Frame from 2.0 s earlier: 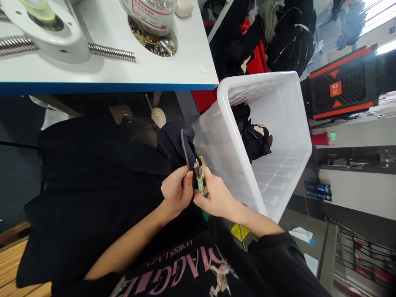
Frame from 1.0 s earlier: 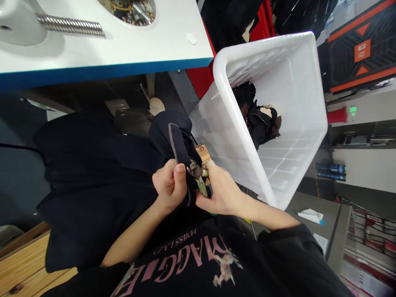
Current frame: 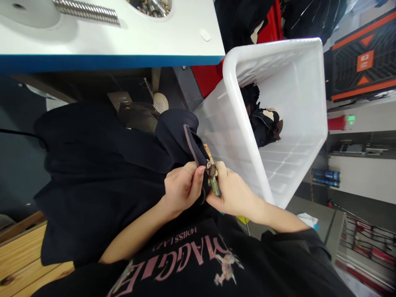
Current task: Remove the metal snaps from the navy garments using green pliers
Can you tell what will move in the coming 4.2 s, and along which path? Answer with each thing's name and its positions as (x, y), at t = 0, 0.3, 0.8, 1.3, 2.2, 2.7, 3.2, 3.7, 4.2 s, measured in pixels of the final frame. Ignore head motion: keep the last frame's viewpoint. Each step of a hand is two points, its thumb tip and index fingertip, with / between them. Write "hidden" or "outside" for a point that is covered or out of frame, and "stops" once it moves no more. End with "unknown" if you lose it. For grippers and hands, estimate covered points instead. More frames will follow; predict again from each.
navy garment with grey trim: (114, 169) (118, 170) (118, 173) (121, 172) (131, 171) (137, 167) (136, 170) (139, 173) (151, 156)
green-handled pliers: (213, 178) (212, 179) (208, 175) (220, 168) (202, 143) (202, 141) (204, 145) (202, 148) (212, 147)
left hand: (201, 166)/(195, 183) (198, 164)/(196, 179) (190, 159)/(189, 175) (245, 217)/(245, 198) (220, 168)/(220, 168) (223, 162)/(217, 153) (219, 168)/(212, 160) (216, 169)/(211, 166) (202, 152)/(190, 164)
right hand: (212, 189)/(215, 178) (209, 189)/(208, 177) (204, 186)/(205, 175) (215, 178)/(216, 172) (199, 145)/(205, 150) (197, 143)/(203, 147) (200, 147)/(205, 151) (198, 149)/(203, 153) (215, 156)/(213, 146)

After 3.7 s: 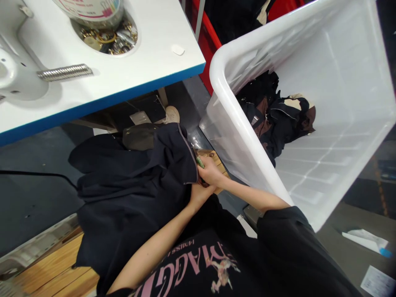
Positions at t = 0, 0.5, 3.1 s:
navy garment with grey trim: (139, 194) (121, 193) hidden
left hand: (218, 182)/(212, 179) (178, 179)/(172, 190) unknown
right hand: (194, 165)/(199, 168) (208, 174)/(203, 163) (201, 165)/(200, 159)

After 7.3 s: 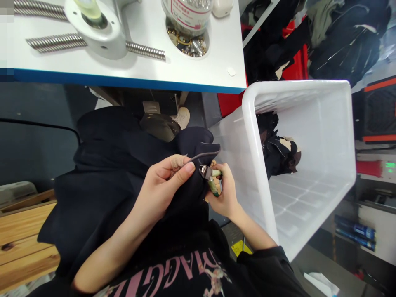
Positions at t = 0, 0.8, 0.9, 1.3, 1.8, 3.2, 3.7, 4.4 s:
navy garment with grey trim: (124, 177) (102, 171) (102, 170) (116, 201) (119, 201) (102, 170) (105, 193) (121, 180)
green-handled pliers: (212, 177) (222, 167) (220, 165) (227, 162) (244, 157) (224, 153) (217, 158) (209, 175)
left hand: (198, 165)/(193, 166) (197, 160)/(188, 168) (197, 155)/(189, 162) (200, 154)/(194, 162) (196, 149)/(185, 155) (201, 135)/(198, 142) (241, 225)/(230, 213) (224, 188)/(218, 172)
right hand: (210, 189)/(210, 174) (228, 167)/(227, 155) (227, 168)/(226, 153) (239, 159)/(238, 141) (249, 164)/(251, 143) (227, 165)/(232, 158) (220, 176)/(223, 175) (207, 189)/(208, 185)

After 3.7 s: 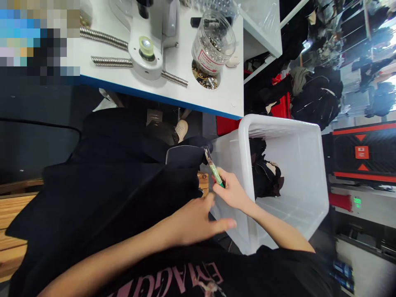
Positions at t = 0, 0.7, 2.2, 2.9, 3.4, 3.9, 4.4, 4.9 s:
navy garment with grey trim: (114, 186) (126, 177) (144, 182) (152, 167) (152, 174) (148, 174) (152, 173) (148, 174)
green-handled pliers: (214, 169) (205, 184) (196, 197) (210, 184) (237, 175) (239, 185) (238, 187) (225, 195)
left hand: (232, 227)/(223, 218) (217, 196)/(212, 183) (212, 189)/(205, 208) (202, 180)/(197, 170) (204, 172)/(205, 169) (201, 171)/(202, 166) (203, 174)/(205, 168) (210, 169)/(204, 175)
right hand: (215, 185)/(218, 184) (202, 197)/(203, 193) (196, 199)/(197, 202) (215, 196)/(222, 181) (208, 174)/(212, 167) (212, 171)/(211, 168) (213, 172)/(213, 168) (204, 179)/(210, 176)

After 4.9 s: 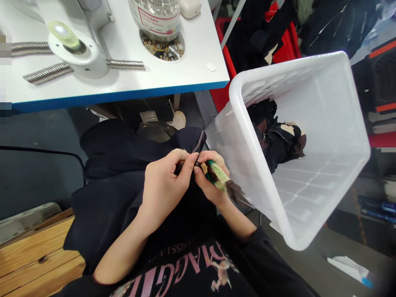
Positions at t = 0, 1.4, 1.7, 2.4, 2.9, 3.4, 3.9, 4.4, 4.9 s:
navy garment with grey trim: (124, 181) (135, 182) (132, 178) (140, 179) (136, 187) stops
green-handled pliers: (222, 179) (248, 168) (251, 161) (236, 166) (228, 166) (229, 171) (233, 173) (230, 175) (223, 168)
left hand: (196, 156)/(193, 164) (200, 185)/(203, 169) (191, 179)/(193, 173) (188, 173)/(194, 171) (189, 175)/(185, 169) (191, 177)/(190, 163) (200, 177)/(200, 162) (200, 175)/(201, 157) (200, 175)/(201, 161)
right hand: (195, 167)/(200, 163) (213, 170)/(211, 165) (210, 174)/(206, 166) (254, 171)/(255, 146) (245, 169)/(247, 146) (253, 172)/(250, 143) (254, 170)/(240, 142) (242, 168)/(236, 141) (246, 165)/(234, 144)

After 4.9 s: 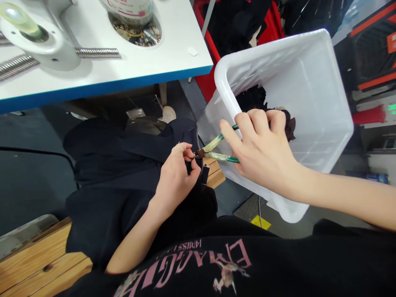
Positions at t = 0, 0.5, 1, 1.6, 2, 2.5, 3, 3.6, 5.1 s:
navy garment with grey trim: (130, 180) (131, 179) (133, 177) (122, 184) (120, 183) (116, 182) (109, 186) (108, 192) hidden
green-handled pliers: (213, 150) (215, 149) (219, 148) (195, 152) (196, 154) (217, 158) (203, 158) (201, 152) hidden
left hand: (193, 162)/(192, 147) (196, 159)/(194, 145) (193, 156)/(194, 150) (165, 150)/(164, 146) (172, 154)/(156, 137) (176, 161)/(160, 142) (170, 157)/(163, 152) (177, 155)/(169, 152) unknown
right hand: (235, 144)/(221, 125) (236, 146)/(233, 134) (247, 140)/(237, 127) (207, 159)/(207, 140) (211, 159)/(211, 137) (225, 165)/(229, 140) (213, 167)/(215, 141) (212, 162)/(217, 135) unknown

